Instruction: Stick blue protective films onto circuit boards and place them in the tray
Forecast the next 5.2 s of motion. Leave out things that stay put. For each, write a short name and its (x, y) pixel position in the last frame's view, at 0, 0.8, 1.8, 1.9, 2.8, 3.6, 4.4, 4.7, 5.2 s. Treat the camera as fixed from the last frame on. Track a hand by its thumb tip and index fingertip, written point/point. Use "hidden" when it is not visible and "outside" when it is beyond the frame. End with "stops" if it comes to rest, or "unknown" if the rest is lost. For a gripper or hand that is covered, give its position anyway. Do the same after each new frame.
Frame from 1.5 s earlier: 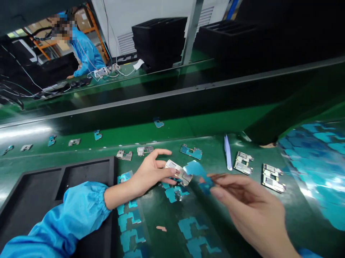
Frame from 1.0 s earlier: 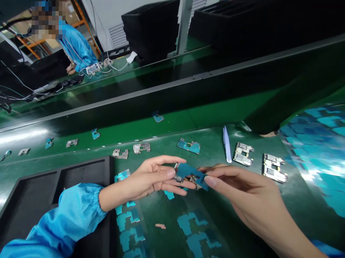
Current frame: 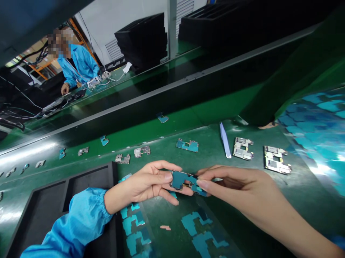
silver circuit board: (187, 183) (187, 185) (189, 185) (188, 184) (189, 185) (188, 184) (178, 170) (165, 149) (165, 148)
blue protective film: (188, 182) (189, 184) (189, 183) (189, 183) (190, 183) (188, 182) (178, 169) (165, 149) (165, 148)
clear backing strip with blue films: (195, 225) (195, 225) (195, 225) (195, 225) (195, 225) (195, 225) (195, 225) (205, 240) (182, 230)
left hand: (171, 175)/(178, 171) (172, 177)/(179, 172) (175, 180)/(179, 175) (176, 179)/(180, 174) (179, 182)/(182, 176) (179, 183)/(182, 177) (172, 166)/(173, 167) (166, 161)/(162, 161) (184, 181)/(182, 175)
right hand: (198, 181)/(198, 187) (199, 182)/(199, 188) (198, 180)/(197, 186) (198, 180)/(198, 186) (201, 179)/(197, 184) (200, 179)/(202, 184) (202, 162)/(193, 153) (189, 199)/(178, 188) (190, 182)/(183, 177)

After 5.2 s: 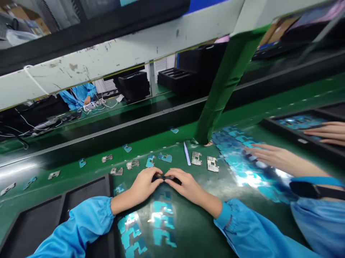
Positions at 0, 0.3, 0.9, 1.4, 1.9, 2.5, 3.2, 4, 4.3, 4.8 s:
silver circuit board: (197, 158) (197, 158) (197, 158) (186, 164) (171, 172) (176, 174) (179, 176) stops
blue protective film: hidden hidden (200, 191) (225, 167) (179, 164) (177, 173) (179, 175) stops
clear backing strip with blue films: (163, 216) (177, 216) (170, 218) stops
left hand: (163, 180)/(163, 177) (168, 183)/(168, 176) (195, 164)/(194, 151) unknown
right hand: (167, 180)/(163, 178) (182, 176)/(175, 174) (213, 187)/(198, 180) (243, 171)/(217, 163) (192, 164)/(191, 159) (184, 171)/(186, 171) (186, 173)/(188, 175) stops

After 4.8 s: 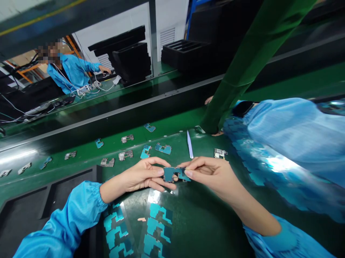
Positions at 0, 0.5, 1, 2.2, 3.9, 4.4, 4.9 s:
silver circuit board: (176, 175) (176, 175) (176, 176) (174, 174) (179, 161) (180, 159) (168, 161)
blue protective film: (176, 173) (176, 174) (176, 175) (174, 173) (179, 160) (180, 159) (168, 161)
left hand: (163, 170)/(169, 167) (165, 171)/(172, 167) (166, 173)/(171, 169) (168, 173)/(172, 168) (193, 188)/(195, 169) (179, 170)/(180, 162) (157, 151)/(156, 151)

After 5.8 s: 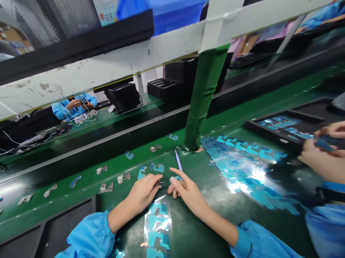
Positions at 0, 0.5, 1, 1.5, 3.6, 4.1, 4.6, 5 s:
silver circuit board: (156, 148) (156, 148) (168, 147) (168, 156) (181, 178) (171, 171) (158, 175) (159, 175)
blue protective film: hidden (166, 188) (180, 162) (187, 157) (168, 180) (169, 177) (167, 182) (168, 182)
clear backing strip with blue films: (158, 226) (165, 230) (162, 220) stops
left hand: (160, 187)/(163, 178) (154, 187)/(165, 179) (162, 149)/(157, 143) (156, 159)/(149, 150) unknown
right hand: (171, 179)/(169, 171) (169, 188)/(166, 179) (190, 166)/(184, 163) (197, 160)/(190, 159) (177, 185)/(175, 176) (175, 176)/(178, 176) (172, 178)/(177, 181) (172, 179)/(177, 183)

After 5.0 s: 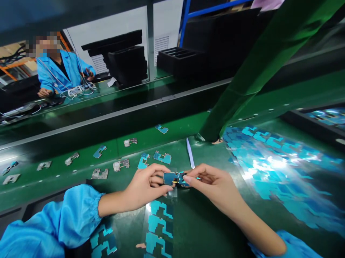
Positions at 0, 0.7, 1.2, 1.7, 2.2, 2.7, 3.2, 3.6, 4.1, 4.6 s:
silver circuit board: (176, 180) (177, 180) (177, 181) (177, 182) (176, 183) (175, 185) (175, 184) (174, 184) (175, 182) (203, 153)
blue protective film: (176, 178) (177, 179) (177, 180) (177, 180) (177, 182) (176, 184) (175, 183) (174, 182) (176, 181) (203, 153)
left hand: (173, 190)/(169, 174) (175, 190)/(168, 176) (176, 192)/(169, 176) (174, 191)/(174, 176) (172, 193)/(180, 184) (172, 195)/(179, 184) (173, 194)/(173, 179) (176, 184)/(169, 179) (179, 181)/(171, 181) (166, 171)/(169, 177)
right hand: (184, 177)/(188, 180) (185, 176)/(187, 180) (184, 176)/(187, 181) (185, 177)/(187, 179) (184, 179)/(186, 180) (183, 179)/(185, 180) (184, 178)/(185, 180) (182, 178)/(186, 181) (176, 183)/(175, 175) (212, 152)/(207, 151)

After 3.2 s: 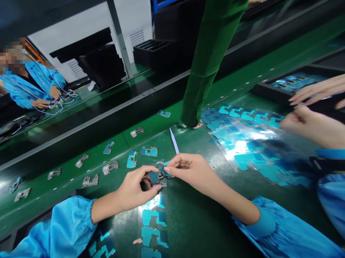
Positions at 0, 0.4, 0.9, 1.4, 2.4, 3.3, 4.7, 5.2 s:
silver circuit board: (160, 177) (159, 177) (160, 175) (184, 140) (192, 143) stops
silver circuit board: (137, 132) (137, 132) (137, 132) (137, 132) (137, 132) (155, 119) (142, 186) (145, 185)
blue protective film: (160, 176) (159, 175) (160, 174) (184, 140) (192, 143) stops
blue protective film: hidden hidden hidden hidden hidden (182, 133) (158, 177) (158, 176)
left hand: (159, 186)/(158, 172) (159, 176)/(155, 173) (160, 173)/(156, 174) (148, 167)/(153, 172) (145, 199)/(147, 194) (155, 126)/(150, 122) (156, 192)/(154, 170) (156, 191)/(152, 171)
right hand: (165, 169)/(168, 171) (164, 170)/(169, 171) (159, 176)/(159, 168) (190, 139)/(187, 139) (158, 194)/(152, 194) (190, 139)/(192, 140) (165, 176)/(173, 179) (164, 176)/(172, 179)

